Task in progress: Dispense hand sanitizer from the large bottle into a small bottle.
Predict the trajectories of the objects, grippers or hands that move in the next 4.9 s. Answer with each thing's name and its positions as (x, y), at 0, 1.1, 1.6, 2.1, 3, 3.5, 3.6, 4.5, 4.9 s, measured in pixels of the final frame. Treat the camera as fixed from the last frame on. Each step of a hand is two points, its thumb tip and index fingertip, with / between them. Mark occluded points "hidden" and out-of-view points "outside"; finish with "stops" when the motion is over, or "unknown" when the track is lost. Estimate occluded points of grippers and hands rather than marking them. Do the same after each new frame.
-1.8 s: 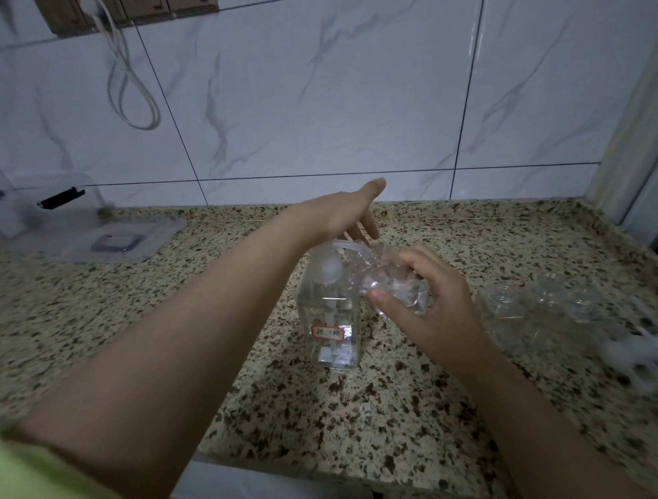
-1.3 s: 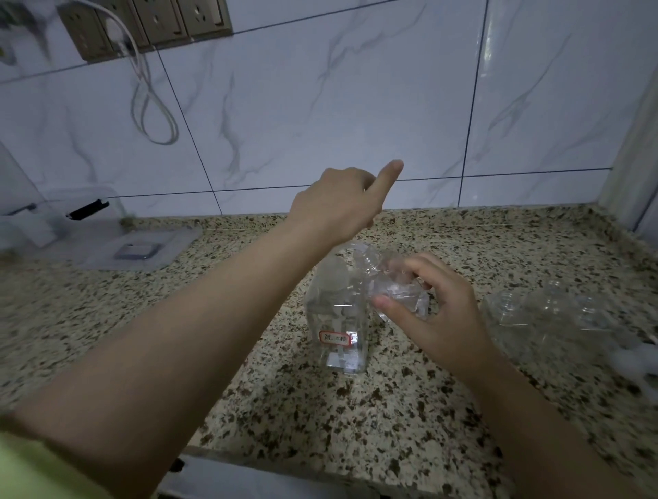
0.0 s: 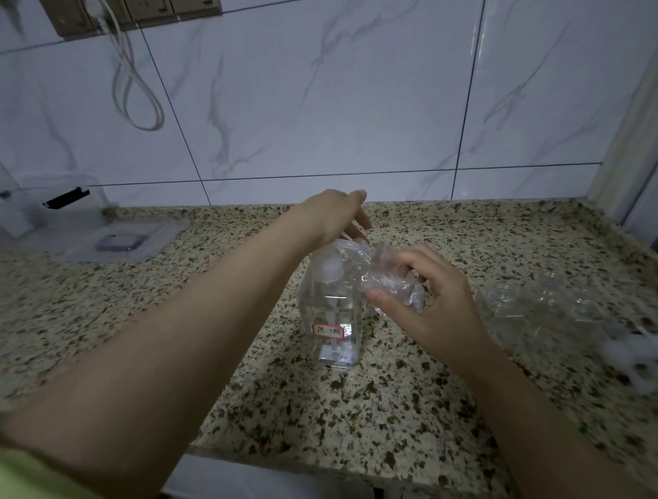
left hand: (362, 190)/(372, 228) (373, 175)/(360, 193) (362, 190)/(365, 223) (365, 190)/(366, 221) (369, 190)/(365, 227) (369, 193)/(372, 233) (370, 193)/(369, 230) (377, 189)/(368, 214) (378, 182)/(372, 216)

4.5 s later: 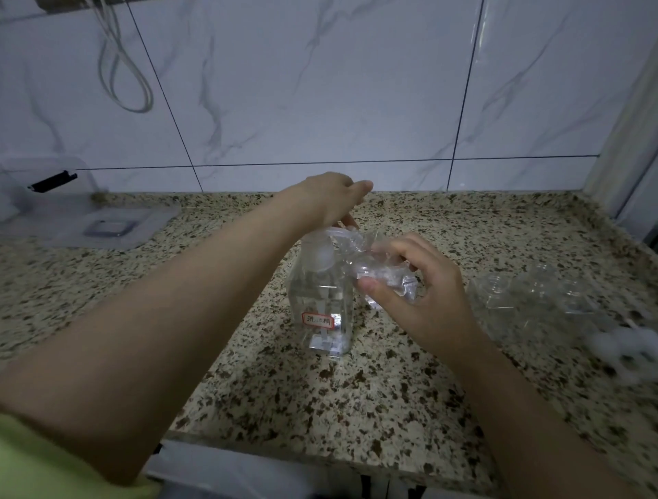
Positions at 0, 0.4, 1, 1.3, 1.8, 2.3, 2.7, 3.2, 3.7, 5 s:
left hand: (371, 177)/(362, 202) (372, 170)/(366, 204) (373, 174)/(366, 210) (375, 179)/(367, 208) (372, 179)/(363, 213) (372, 178)/(363, 210) (374, 183)/(362, 216) (372, 172)/(351, 195) (373, 177)/(354, 197) (368, 175)/(355, 207)

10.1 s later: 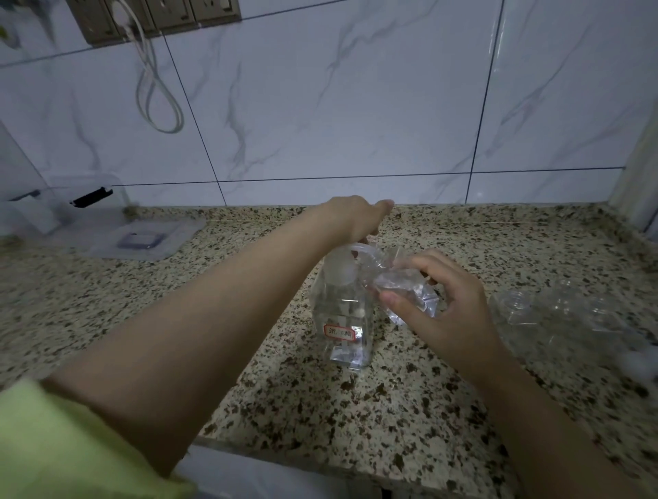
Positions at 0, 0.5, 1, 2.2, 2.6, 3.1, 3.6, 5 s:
left hand: (389, 194)/(378, 233) (391, 197)/(380, 236) (394, 198)/(374, 230) (382, 196)/(366, 219) (387, 197)/(377, 235) (395, 191)/(378, 225) (392, 194)/(378, 231) (389, 191)/(383, 232)

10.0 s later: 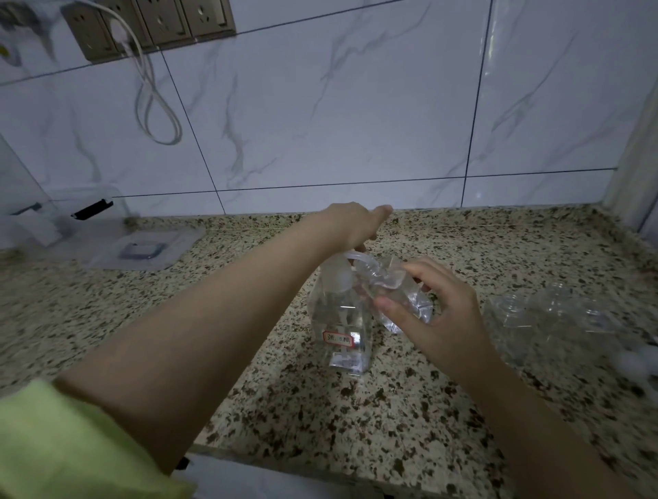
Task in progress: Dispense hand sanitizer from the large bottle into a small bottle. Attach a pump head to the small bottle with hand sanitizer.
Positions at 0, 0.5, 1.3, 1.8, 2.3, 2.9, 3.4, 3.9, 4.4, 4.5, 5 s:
small clear plastic bottle: (399, 294) (407, 278) (427, 302) (476, 361) (488, 381) (493, 378) stops
small white pump head: hidden hidden (642, 371) (642, 371) (642, 371) (642, 371) (642, 371) (634, 366) (616, 371) (614, 371) (639, 365)
left hand: (389, 202)/(377, 240) (379, 189)/(381, 227) (398, 175)/(402, 191) (509, 263)/(522, 253) (453, 406)/(458, 334) (507, 402)/(485, 347) (489, 404)/(470, 356) stops
right hand: (378, 296)/(383, 273) (399, 276)/(402, 268) (423, 307)/(432, 288) (467, 370)/(480, 340) (478, 386)/(496, 350) (510, 397)/(533, 355) (581, 411)/(582, 395) (620, 384)/(637, 361) (606, 383)/(627, 362) (597, 380)/(627, 362) (631, 361)/(650, 361)

